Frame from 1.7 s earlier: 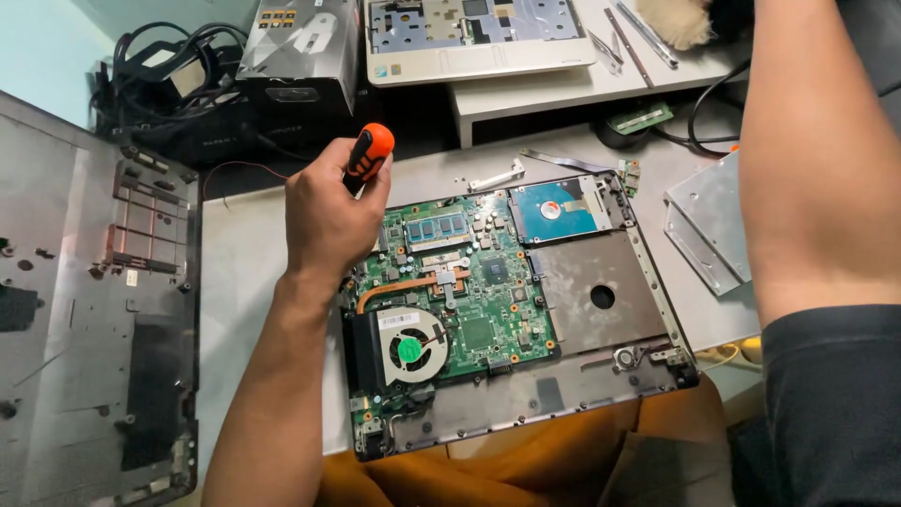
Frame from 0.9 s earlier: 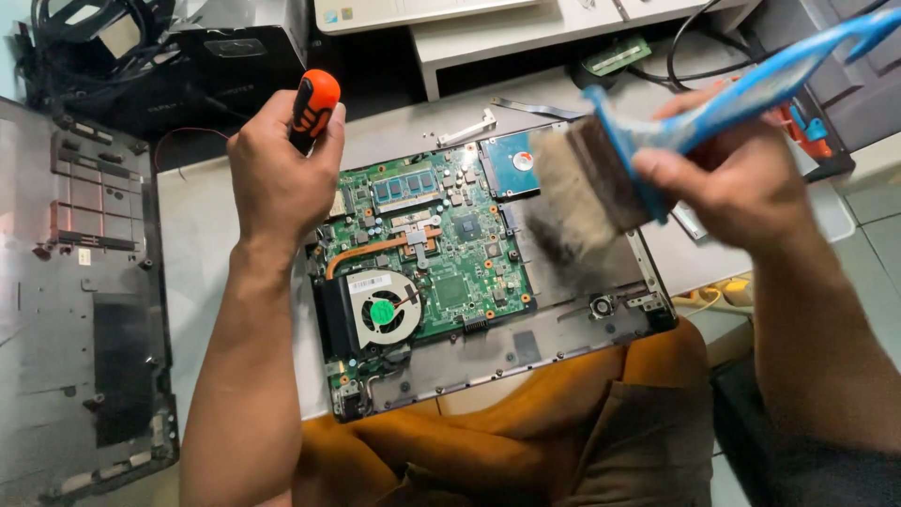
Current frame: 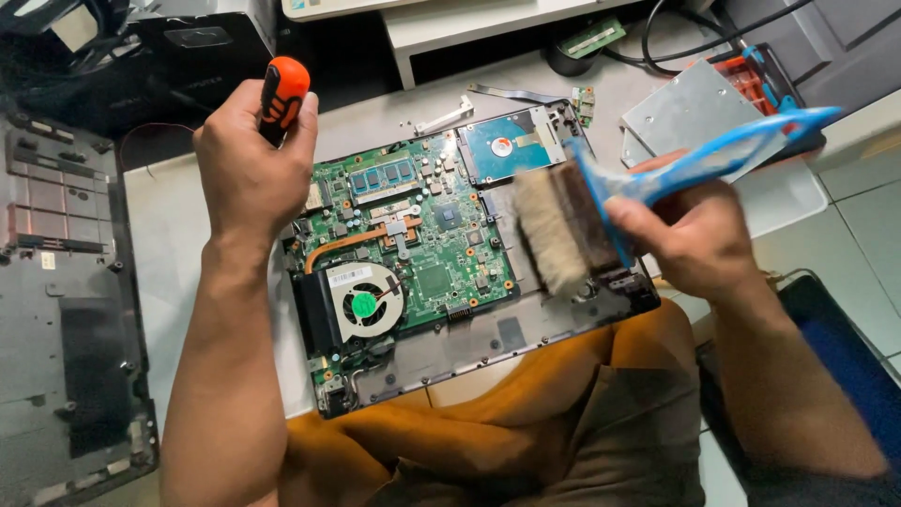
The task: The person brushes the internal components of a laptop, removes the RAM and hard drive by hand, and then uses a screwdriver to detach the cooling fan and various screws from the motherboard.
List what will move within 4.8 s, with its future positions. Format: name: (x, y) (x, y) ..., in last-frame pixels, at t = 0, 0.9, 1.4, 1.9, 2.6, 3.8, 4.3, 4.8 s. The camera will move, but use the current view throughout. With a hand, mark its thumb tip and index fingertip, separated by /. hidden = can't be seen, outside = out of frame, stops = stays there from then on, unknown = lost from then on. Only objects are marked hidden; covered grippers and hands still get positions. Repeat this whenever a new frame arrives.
orange and black screwdriver: (282, 99) (285, 96) (286, 101) (285, 99) (259, 91) (224, 91) (229, 101) (228, 111)
blue-handled paintbrush: (641, 194) (643, 180) (544, 93) (665, 43) (471, 81) (500, 178) (531, 156) (480, 280)
left hand: (313, 94)/(299, 94) (311, 98)/(296, 106) (313, 102)/(298, 104) (311, 101)/(296, 104) (287, 94)/(276, 111) (244, 81)/(242, 96) (245, 89)/(241, 99) (248, 96)/(242, 108)
right hand: (642, 185)/(662, 167) (645, 175)/(659, 162) (545, 96)/(559, 92) (639, 65)/(648, 63) (468, 84)/(470, 51) (489, 191)/(489, 161) (510, 185)/(518, 149) (482, 300)/(472, 253)

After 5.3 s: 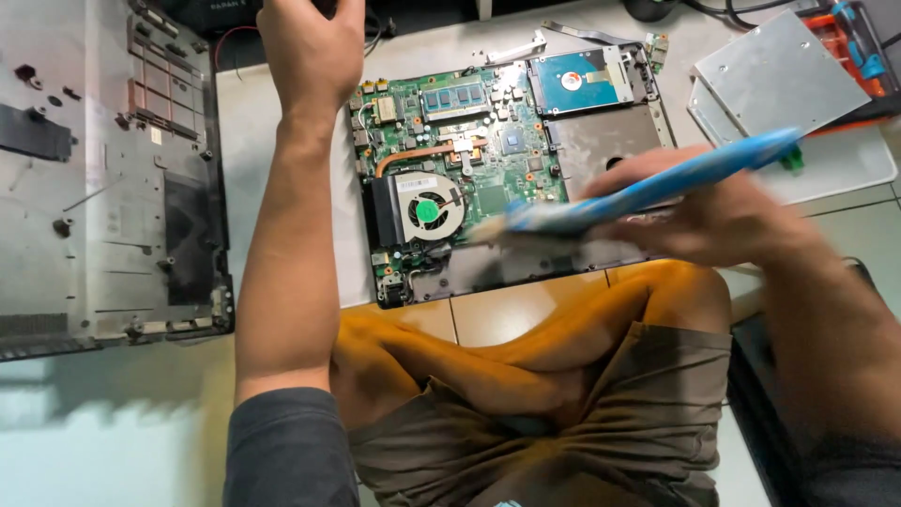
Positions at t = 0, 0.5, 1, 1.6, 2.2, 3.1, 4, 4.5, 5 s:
blue-handled paintbrush: (605, 210) (646, 200) (766, 153) (855, 149) (824, 164) (733, 109) (565, 61) (384, 21) (409, 11)
left hand: outside/(346, 9) outside outside outside outside outside/(351, 7) outside outside outside
right hand: (603, 249)/(579, 210) (643, 245)/(621, 205) (750, 194)/(748, 151) (827, 197)/(843, 149) (797, 174)/(823, 141) (732, 109)/(745, 88) (566, 70)/(571, 38) (382, 41)/(386, 27) (405, 36)/(400, 18)

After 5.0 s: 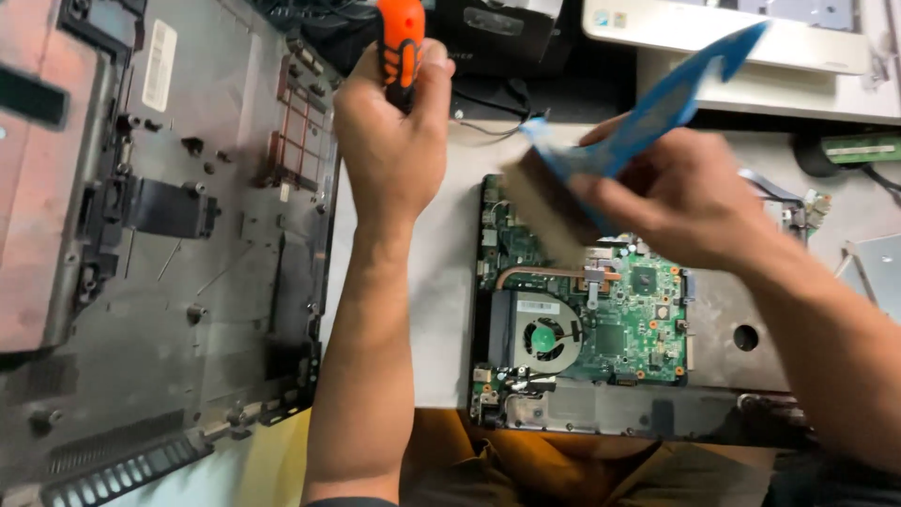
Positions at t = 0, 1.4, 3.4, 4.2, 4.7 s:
orange and black screwdriver: (400, 49) (469, 76) (473, 70) (478, 75) (480, 79)
blue-handled paintbrush: (605, 158) (774, 267) hidden hidden hidden
left hand: (437, 54)/(440, 61) (494, 86)/(470, 106) (502, 80)/(474, 89) (502, 85)/(472, 98) (504, 88)/(474, 101)
right hand: (594, 187)/(589, 154) (773, 288)/(775, 254) outside unknown

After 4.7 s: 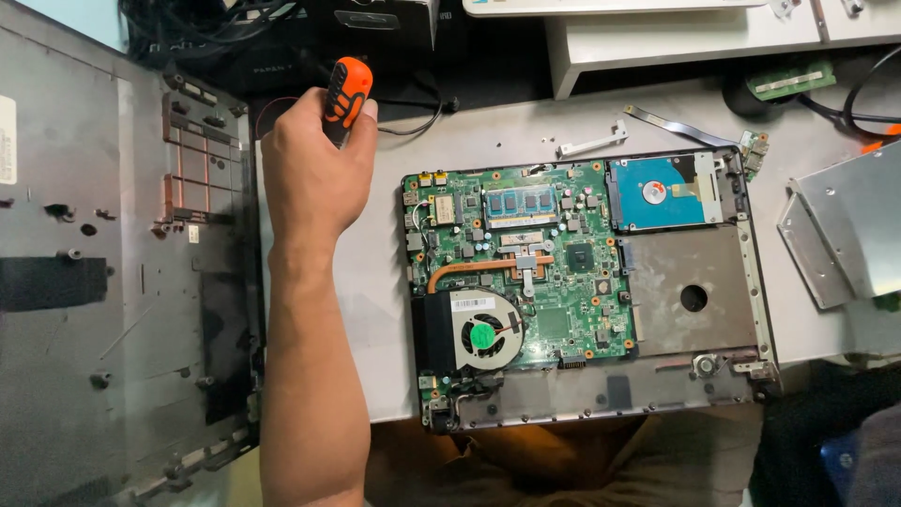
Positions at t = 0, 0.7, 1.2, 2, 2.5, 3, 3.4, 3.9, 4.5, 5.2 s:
orange and black screwdriver: (346, 100) (351, 102) (346, 105) (348, 103) (348, 107) (380, 123) (384, 128) (379, 126) stops
left hand: (373, 105)/(350, 122) (375, 108)/(353, 123) (372, 110)/(354, 118) (373, 109)/(351, 117) (371, 112)/(349, 123) (402, 128)/(376, 126) (409, 135)/(380, 128) (402, 133)/(377, 132) (403, 131)/(375, 124) (402, 134)/(374, 125)

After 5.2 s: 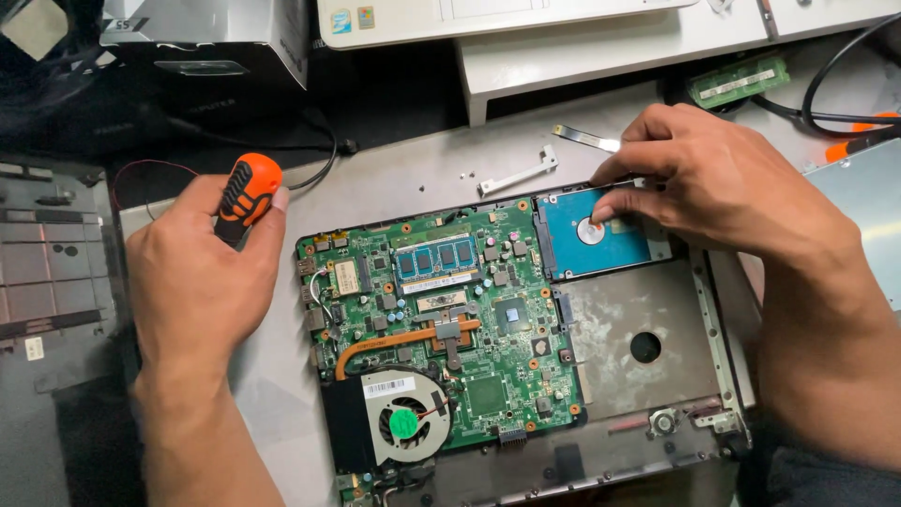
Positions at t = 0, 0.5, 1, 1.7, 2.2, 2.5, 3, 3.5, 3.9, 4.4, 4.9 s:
orange and black screwdriver: (246, 199) (239, 203) (245, 195) (250, 209) (253, 212) (274, 204) (320, 232) stops
left hand: (280, 197)/(248, 189) (278, 199)/(243, 186) (278, 201)/(246, 201) (282, 211)/(251, 204) (278, 219)/(254, 202) (294, 219)/(268, 202) (322, 249)/(314, 232) (343, 251)/(315, 247) (340, 248)/(316, 247) (340, 249)/(319, 244) (342, 251)/(323, 244)
right hand: (610, 219)/(608, 179) (637, 254)/(646, 173) (631, 232)/(636, 178) (564, 370)/(500, 319) (566, 387)/(514, 329) (563, 398)/(512, 332) (567, 381)/(520, 333) (551, 353)/(515, 301) (485, 291)/(462, 194) (475, 311)/(441, 214) (506, 330)/(470, 266)

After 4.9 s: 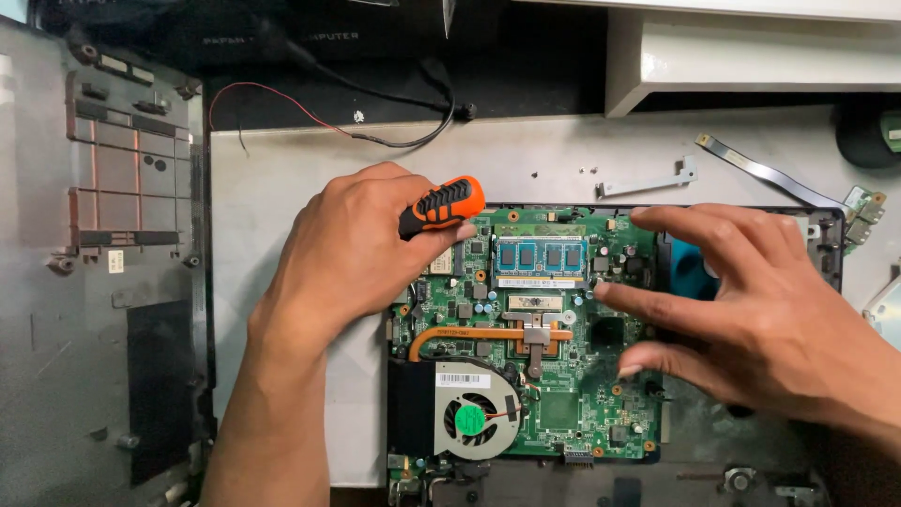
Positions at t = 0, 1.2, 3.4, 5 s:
left hand: (460, 229)/(436, 214) (461, 240)/(421, 230) (524, 327)/(555, 340) unknown
right hand: (629, 367)/(608, 286) (620, 396)/(581, 317) (685, 321)/(680, 237) unknown

